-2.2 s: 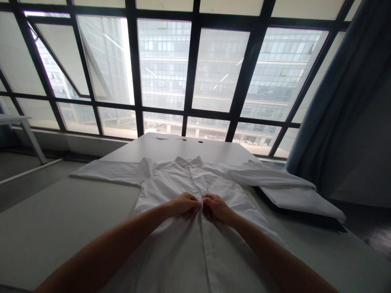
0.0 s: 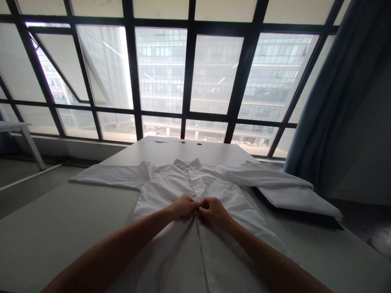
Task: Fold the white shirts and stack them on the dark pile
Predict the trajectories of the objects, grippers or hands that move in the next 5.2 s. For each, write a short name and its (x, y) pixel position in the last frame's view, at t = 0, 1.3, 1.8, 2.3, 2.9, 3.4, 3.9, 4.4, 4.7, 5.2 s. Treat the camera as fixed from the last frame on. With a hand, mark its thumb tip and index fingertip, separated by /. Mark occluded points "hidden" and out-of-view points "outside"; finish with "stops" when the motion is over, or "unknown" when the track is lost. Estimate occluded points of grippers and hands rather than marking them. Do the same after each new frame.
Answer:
white button-up shirt: (197, 216) (198, 217) (195, 215) (196, 214) (194, 215) (194, 215) (193, 216) (194, 216) (193, 220) (192, 210)
left hand: (204, 203)/(195, 212) (194, 211)/(195, 198) (191, 196)/(191, 199) (197, 191)/(190, 196) (195, 193)/(192, 197) (196, 191)/(193, 197) (194, 192)/(191, 197) (191, 194)/(191, 188) (190, 200)/(192, 192) (189, 183)/(189, 186)
right hand: (198, 209)/(199, 210) (204, 211)/(205, 204) (194, 200)/(198, 200) (195, 194)/(196, 196) (195, 195)/(196, 197) (194, 194)/(196, 195) (194, 195)/(194, 197) (198, 193)/(197, 193) (198, 200)/(200, 203) (191, 188)/(193, 190)

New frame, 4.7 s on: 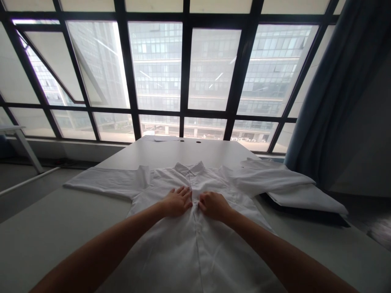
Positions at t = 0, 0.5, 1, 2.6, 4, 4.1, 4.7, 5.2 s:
white button-up shirt: (195, 221) (193, 211) (193, 212) (191, 215) (186, 211) (185, 209) (186, 192) (183, 194)
left hand: (191, 201)/(193, 192) (190, 183)/(190, 185) (193, 184)/(188, 184) unknown
right hand: (199, 201)/(201, 203) (191, 188)/(194, 190) (195, 183)/(194, 185) (193, 182)/(194, 185) (209, 180)/(212, 176) (208, 178)/(210, 173) (207, 166)/(211, 164) (204, 176)/(208, 170)

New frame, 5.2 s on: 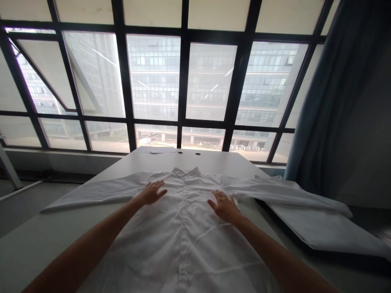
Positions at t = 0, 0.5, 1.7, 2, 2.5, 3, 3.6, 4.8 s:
white button-up shirt: (185, 225) (184, 245) (183, 246) (186, 259) (186, 268) (188, 249) (192, 230) (192, 248)
left hand: (166, 192)/(165, 184) (179, 234)/(180, 215) (121, 167)/(119, 163) (168, 260)/(173, 258) (157, 234)/(160, 217) (172, 190)/(176, 186) (168, 172)/(168, 174) (164, 189)/(163, 182)
right hand: (209, 201)/(213, 192) (208, 222)/(209, 209) (213, 231)/(212, 217) (226, 216)/(219, 216) (243, 238)/(234, 252) (219, 280)/(224, 280) (221, 254)/(225, 257) (235, 277)/(241, 271)

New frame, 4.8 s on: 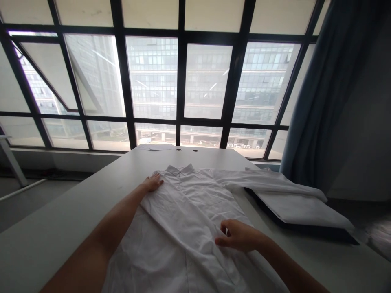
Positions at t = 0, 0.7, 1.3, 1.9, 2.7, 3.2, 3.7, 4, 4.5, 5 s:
white button-up shirt: (186, 227) (183, 226) (182, 235) (182, 229) (184, 227) (184, 234) (181, 237) (178, 240) (170, 246) (174, 240)
left hand: (163, 181)/(162, 175) (172, 191)/(169, 183) (163, 193)/(161, 184) (162, 181)/(163, 176) (154, 195)/(151, 186) (151, 198)/(146, 190) unknown
right hand: (218, 242)/(224, 239) (204, 236)/(198, 222) (196, 278)/(184, 238) (196, 276)/(183, 237) (194, 273)/(183, 234) (229, 183)/(229, 184) unknown

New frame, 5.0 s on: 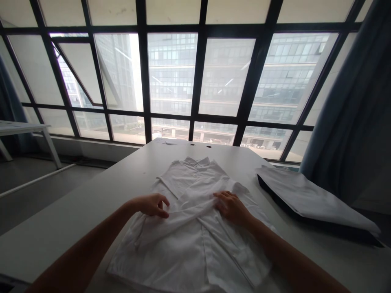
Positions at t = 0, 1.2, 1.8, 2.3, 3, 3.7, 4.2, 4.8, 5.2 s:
white button-up shirt: (195, 218) (197, 219) (197, 219) (201, 221) (200, 207) (200, 200) stops
left hand: (169, 219)/(167, 209) (158, 225)/(171, 201) (184, 213)/(187, 203) (197, 262)/(210, 231) (198, 213)/(202, 199) (199, 213)/(203, 199) (197, 214)/(203, 202) (200, 217)/(205, 201) (200, 215)/(205, 200)
right hand: (217, 204)/(212, 194) (223, 204)/(216, 195) (216, 211)/(213, 213) (212, 213)/(209, 208) (216, 173)/(218, 168) (220, 165)/(218, 165) (225, 163)/(224, 161) (222, 170)/(223, 167) (222, 166)/(224, 164)

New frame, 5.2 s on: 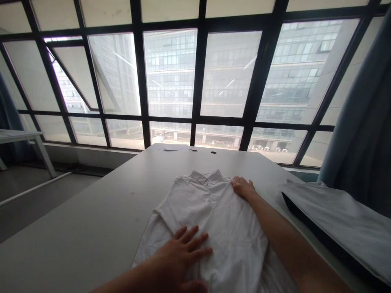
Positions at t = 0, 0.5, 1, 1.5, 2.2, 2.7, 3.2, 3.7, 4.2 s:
white button-up shirt: (208, 235) (212, 247) (211, 249) (209, 243) (215, 230) (215, 231) (207, 236) (206, 236) (209, 244)
left hand: outside/(216, 251) (207, 274)/(205, 232) (176, 209)/(173, 196) (195, 204)/(193, 193) (183, 172)/(179, 171) (185, 175)/(183, 171) (174, 201)/(174, 191) (151, 213)/(143, 208) (136, 257)/(122, 254)
right hand: (232, 180)/(234, 177) (231, 217)/(231, 205) (247, 207)/(250, 199) (211, 236)/(208, 217) (229, 258)/(218, 233) (230, 270)/(220, 234) (222, 255)/(215, 224) (287, 250)/(291, 234) (299, 267)/(288, 250)

